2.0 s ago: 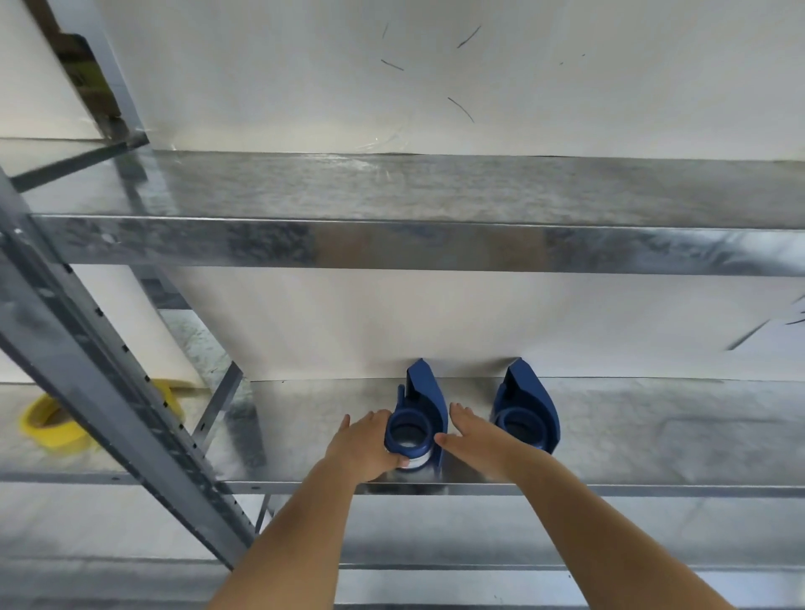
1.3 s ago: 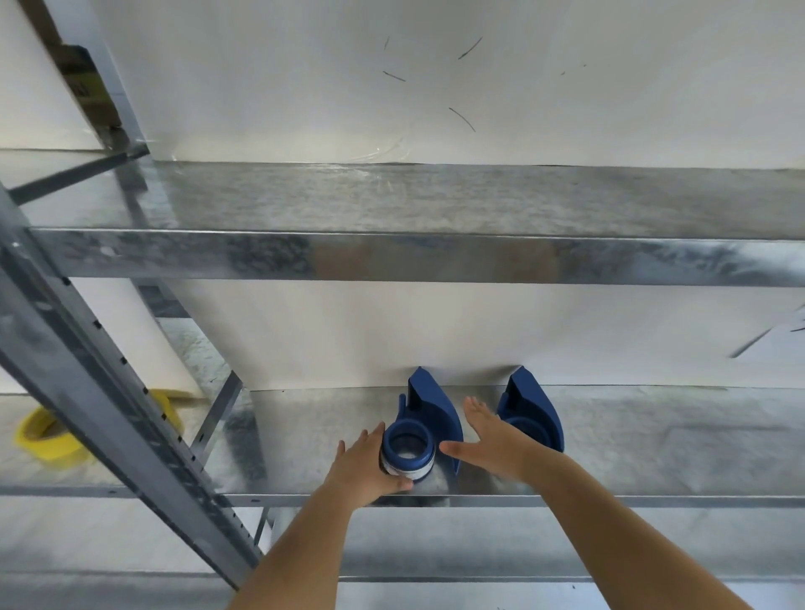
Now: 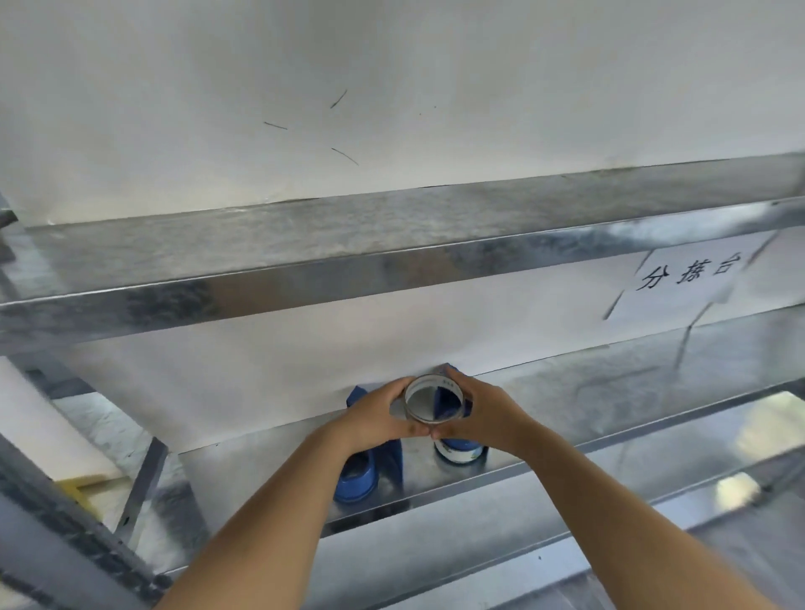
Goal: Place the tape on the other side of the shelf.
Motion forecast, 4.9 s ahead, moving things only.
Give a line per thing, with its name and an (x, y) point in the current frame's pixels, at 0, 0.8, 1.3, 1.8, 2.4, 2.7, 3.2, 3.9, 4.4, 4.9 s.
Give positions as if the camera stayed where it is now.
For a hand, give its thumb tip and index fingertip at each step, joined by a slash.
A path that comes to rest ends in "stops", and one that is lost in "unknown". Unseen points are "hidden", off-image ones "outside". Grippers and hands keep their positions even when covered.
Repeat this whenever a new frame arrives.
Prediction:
nearly empty tape roll: (433, 401) (764, 445) outside outside outside outside outside outside outside outside
left hand: (434, 434)/(425, 388) (679, 421)/(629, 376) outside/(781, 407) outside outside outside outside outside/(776, 312) outside/(792, 311) outside/(797, 308)
right hand: (425, 433)/(434, 377) (747, 469)/(778, 416) outside outside outside outside outside outside outside outside

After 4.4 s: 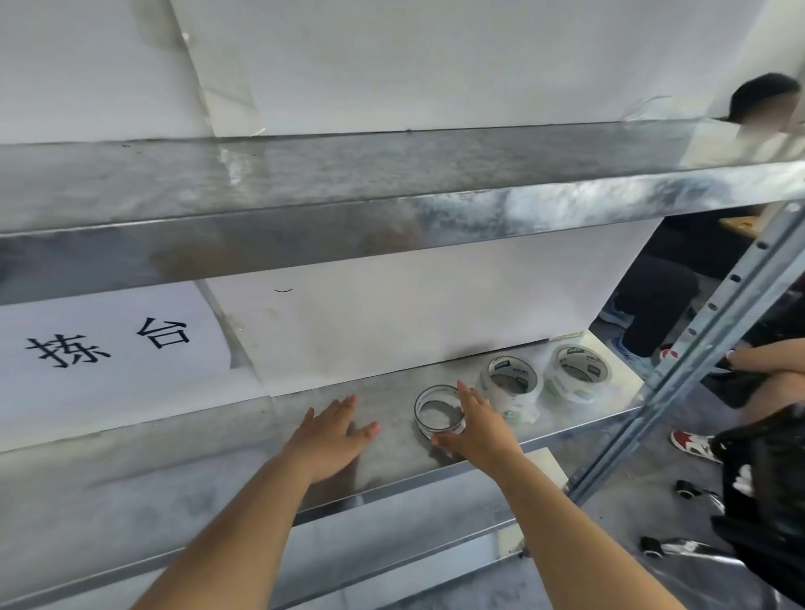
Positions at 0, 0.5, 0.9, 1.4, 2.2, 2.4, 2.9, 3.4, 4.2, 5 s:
full clear tape roll: (511, 384) (511, 384) (511, 384) (511, 384) (511, 384) (510, 387) (510, 388) (509, 386) (506, 370) (382, 396)
left hand: (379, 420)/(356, 391) (391, 418)/(368, 386) (414, 414)/(389, 380) (459, 399)/(439, 358) (463, 388)/(439, 347) (463, 388)/(440, 347) (467, 390)/(441, 349) (462, 402)/(434, 354) (449, 388)/(416, 349) (324, 420)/(286, 380)
right hand: (429, 436)/(461, 377) (426, 426)/(456, 371) (435, 427)/(470, 368) (508, 417)/(558, 372) (498, 399)/(547, 355) (498, 401)/(544, 355) (501, 402)/(541, 357) (499, 405)/(543, 355) (498, 398)/(522, 345) (370, 438)/(392, 366)

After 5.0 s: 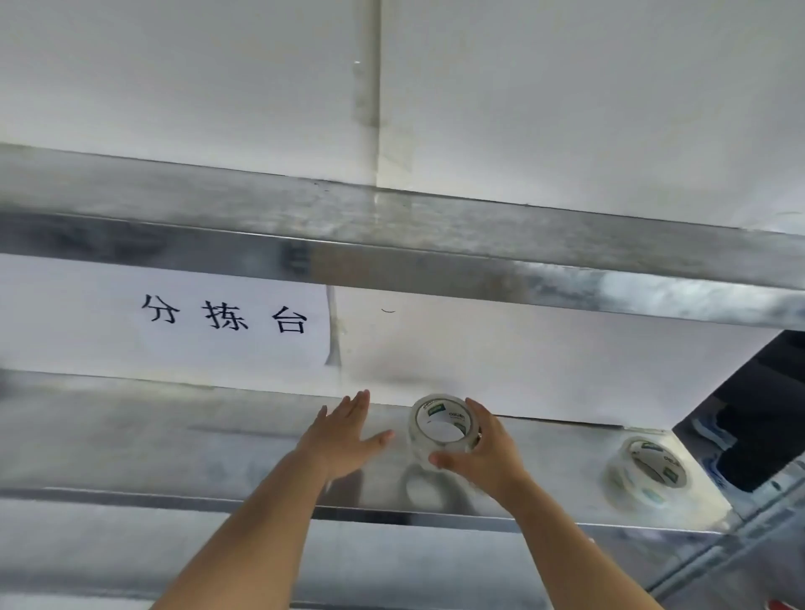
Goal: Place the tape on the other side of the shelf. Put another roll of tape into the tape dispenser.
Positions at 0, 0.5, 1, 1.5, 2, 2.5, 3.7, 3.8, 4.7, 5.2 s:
full clear tape roll: (443, 428) (282, 432) outside outside outside outside outside outside outside outside
left hand: (391, 431)/(366, 387) (213, 453)/(189, 405) outside outside outside outside outside outside outside outside
right hand: (427, 461)/(459, 403) (257, 476)/(285, 416) outside/(2, 454) outside outside outside outside outside outside outside

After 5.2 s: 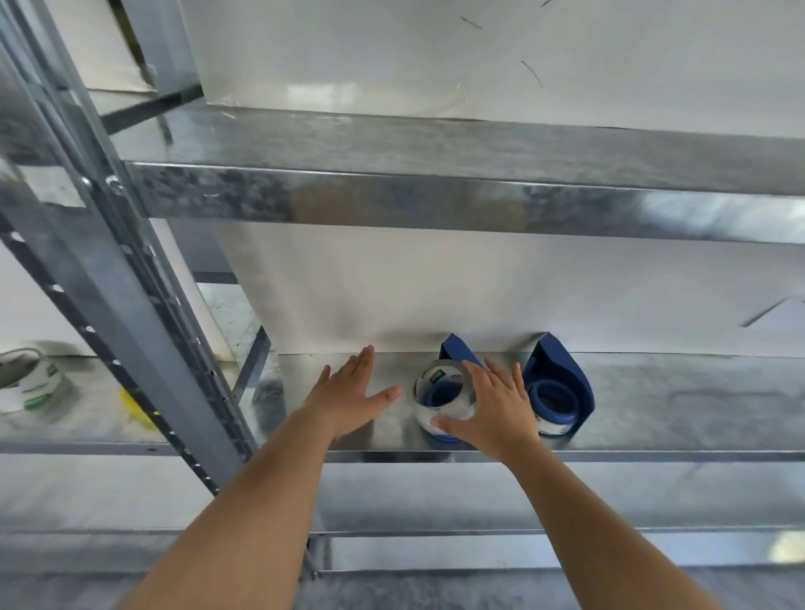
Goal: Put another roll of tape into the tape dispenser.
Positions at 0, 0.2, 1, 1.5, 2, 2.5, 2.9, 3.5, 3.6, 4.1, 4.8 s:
blue tape dispenser: (452, 380) (452, 380) (452, 380) (452, 380) (452, 380) (452, 380) (452, 380) (454, 372) (453, 371) (447, 386) (459, 414)
full clear tape roll: (444, 397) (451, 398) (458, 408) (457, 408) (455, 417) (436, 404) (432, 402) (427, 403) (426, 403) (432, 347) (463, 379)
left hand: (398, 388)/(370, 344) (403, 387)/(375, 344) (426, 394)/(397, 347) (426, 423)/(398, 370) (415, 445)/(380, 386) (401, 435)/(369, 383) (407, 428)/(375, 378) (389, 431)/(358, 384) (389, 429)/(358, 383) (443, 372)/(393, 325) (486, 418)/(429, 323)
right hand: (431, 416)/(465, 355) (441, 417)/(471, 355) (460, 443)/(468, 366) (462, 452)/(447, 375) (480, 416)/(415, 374) (448, 423)/(421, 365) (437, 423)/(401, 368) (440, 418)/(394, 376) (438, 415)/(392, 375) (443, 374)/(445, 312) (472, 404)/(477, 341)

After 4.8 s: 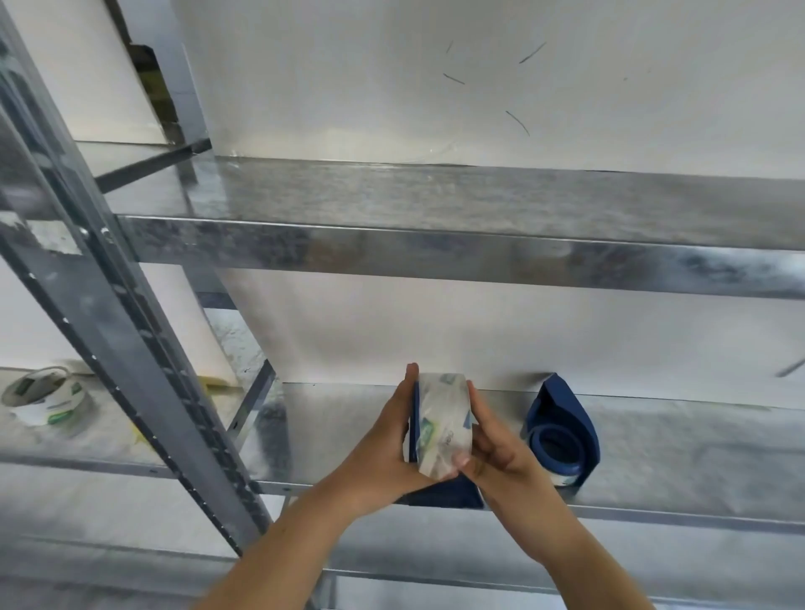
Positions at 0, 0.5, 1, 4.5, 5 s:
blue tape dispenser: (440, 460) (451, 483) (453, 521) hidden hidden
full clear tape roll: (443, 424) (434, 450) (441, 469) hidden hidden
left hand: (464, 467)/(414, 363) (464, 495)/(406, 385) (464, 500)/(425, 405) unknown
right hand: (445, 453)/(463, 383) (441, 495)/(452, 404) (437, 476)/(419, 449) (512, 364)/(509, 385) (473, 478)/(460, 463)

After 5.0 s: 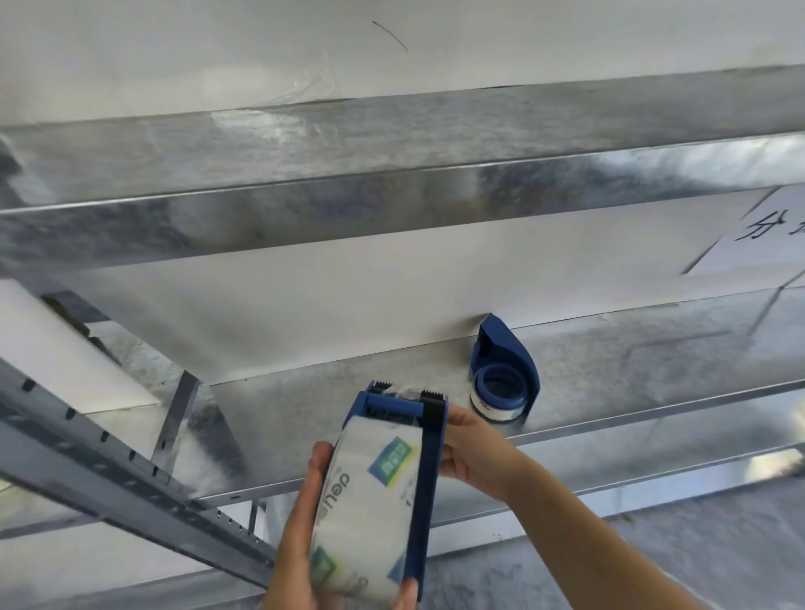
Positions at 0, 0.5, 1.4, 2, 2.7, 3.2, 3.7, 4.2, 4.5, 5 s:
blue tape dispenser: hidden (368, 444) (383, 438) (372, 420) (369, 398) (376, 399) (382, 399) (385, 401) (385, 402) (387, 408)
full clear tape roll: hidden (355, 468) (382, 455) (366, 426) (363, 390) (370, 391) (379, 394) (382, 394) (382, 396) (385, 404)
right hand: (423, 438)/(408, 426) (424, 428)/(375, 450) (382, 502)/(449, 380) (368, 473)/(406, 400) (364, 419)/(391, 348) (368, 422)/(383, 351) (382, 427)/(390, 357) (380, 407)/(392, 354) (378, 396)/(395, 353) (412, 377)/(426, 350)

